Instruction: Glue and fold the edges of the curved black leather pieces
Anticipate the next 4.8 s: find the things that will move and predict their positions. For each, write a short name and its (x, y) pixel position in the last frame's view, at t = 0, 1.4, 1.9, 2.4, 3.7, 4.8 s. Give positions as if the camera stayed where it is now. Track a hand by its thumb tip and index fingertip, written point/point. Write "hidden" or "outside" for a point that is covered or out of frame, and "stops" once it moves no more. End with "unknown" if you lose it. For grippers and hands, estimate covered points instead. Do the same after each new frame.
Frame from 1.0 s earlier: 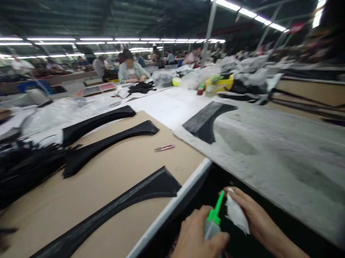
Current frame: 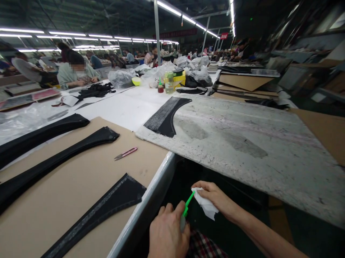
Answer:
translucent squeeze bottle with green nozzle: (182, 222) hidden outside outside stops
white wiping cloth: (206, 204) hidden hidden hidden outside outside

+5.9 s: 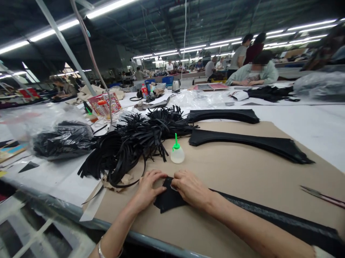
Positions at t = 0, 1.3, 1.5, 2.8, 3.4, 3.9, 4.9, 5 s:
translucent squeeze bottle with green nozzle: (177, 154) (177, 154) (177, 154) (177, 154) (177, 154) (176, 155) (303, 248) outside
white wiping cloth: (174, 188) (208, 195) (227, 201) (201, 193) (290, 220) (316, 246) hidden hidden
curved black leather piece: (237, 202) (235, 204) (235, 204) (249, 209) (250, 209) (254, 217) stops
left hand: (163, 187)/(167, 177) (184, 193)/(189, 181) (185, 193)/(190, 184) (186, 193)/(191, 188) (185, 190)/(190, 187) (182, 160)/(173, 148) (291, 256)/(344, 250) outside
right hand: (178, 186)/(176, 191) (211, 195)/(213, 201) (227, 198)/(230, 206) (206, 194)/(206, 199) (272, 201)/(258, 197) (289, 222)/(279, 222) unknown

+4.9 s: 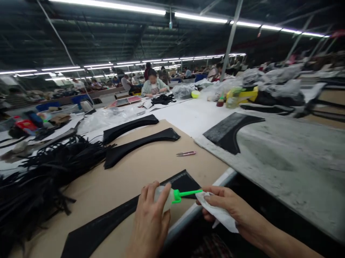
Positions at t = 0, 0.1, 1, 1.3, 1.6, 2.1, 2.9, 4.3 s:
translucent squeeze bottle with green nozzle: (164, 197) (176, 197) (189, 196) (188, 196) (175, 185) (120, 170) stops
white wiping cloth: (218, 212) (234, 219) (250, 226) (248, 225) (250, 222) (183, 221) (108, 220) (147, 193)
curved black leather piece: (125, 210) (125, 210) (125, 210) (125, 210) (125, 210) (125, 210) (141, 196) (136, 199)
left hand: (162, 207)/(172, 184) (170, 207)/(182, 185) (179, 201)/(196, 187) (180, 201)/(196, 186) (178, 189)/(177, 170) (126, 172)/(120, 163) (89, 232)/(99, 221) (132, 213)/(140, 198)
right hand: (202, 196)/(198, 195) (215, 200)/(209, 197) (231, 207)/(223, 206) (230, 206)/(222, 204) (235, 203)/(225, 200) unknown

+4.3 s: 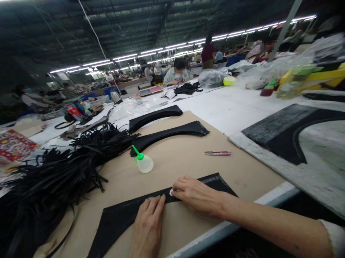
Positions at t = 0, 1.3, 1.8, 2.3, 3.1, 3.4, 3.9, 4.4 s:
white wiping cloth: (172, 192) (232, 182) (238, 183) (244, 178) (248, 189) (253, 195) (268, 197) (267, 194)
curved black leather piece: (162, 196) (180, 194) (185, 192) (193, 192) (192, 193) (191, 192) (191, 195) (190, 197)
right hand: (179, 197)/(175, 199) (245, 185)/(229, 187) (253, 189)/(232, 186) (266, 188)/(242, 182) (277, 196)/(247, 190) (284, 203)/(252, 197) (290, 206)/(263, 206) (292, 204)/(265, 204)

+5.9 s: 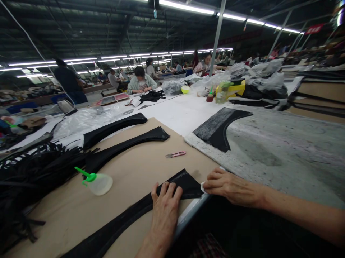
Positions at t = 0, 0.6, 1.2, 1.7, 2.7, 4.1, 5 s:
white wiping cloth: (204, 187) (184, 176) (195, 167) (190, 169) (197, 170) (184, 150) (184, 150)
left hand: (175, 194)/(182, 191) (163, 192)/(171, 184) (162, 195)/(170, 184) (163, 194)/(169, 183) (162, 193)/(170, 183) (134, 218)/(141, 203) (129, 226)/(135, 204)
right hand: (213, 190)/(203, 196) (186, 175)/(183, 178) (196, 167)/(193, 169) (190, 167)/(188, 167) (195, 162)/(193, 163) (154, 201)/(139, 202) (170, 191)/(152, 192)

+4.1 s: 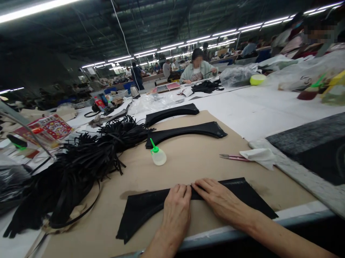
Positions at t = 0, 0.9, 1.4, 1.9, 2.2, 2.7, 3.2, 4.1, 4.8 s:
curved black leather piece: (191, 192) (193, 193) (184, 193) (179, 194) (180, 194) (181, 195) (185, 193) (184, 194) (182, 193)
left hand: (185, 197)/(192, 188) (181, 202)/(188, 187) (148, 203)/(158, 190) (126, 207)/(137, 195) (125, 210)/(137, 195) (134, 199)/(142, 188) (173, 199)/(179, 189) (154, 191)/(159, 184) (166, 206)/(168, 191)
right hand: (208, 194)/(192, 187) (225, 193)/(206, 185) (225, 192)/(205, 184) (227, 193)/(207, 185) (229, 195)/(208, 185) (227, 191)/(204, 184) (201, 197)/(184, 189) (217, 197)/(194, 186) (200, 202)/(184, 188)

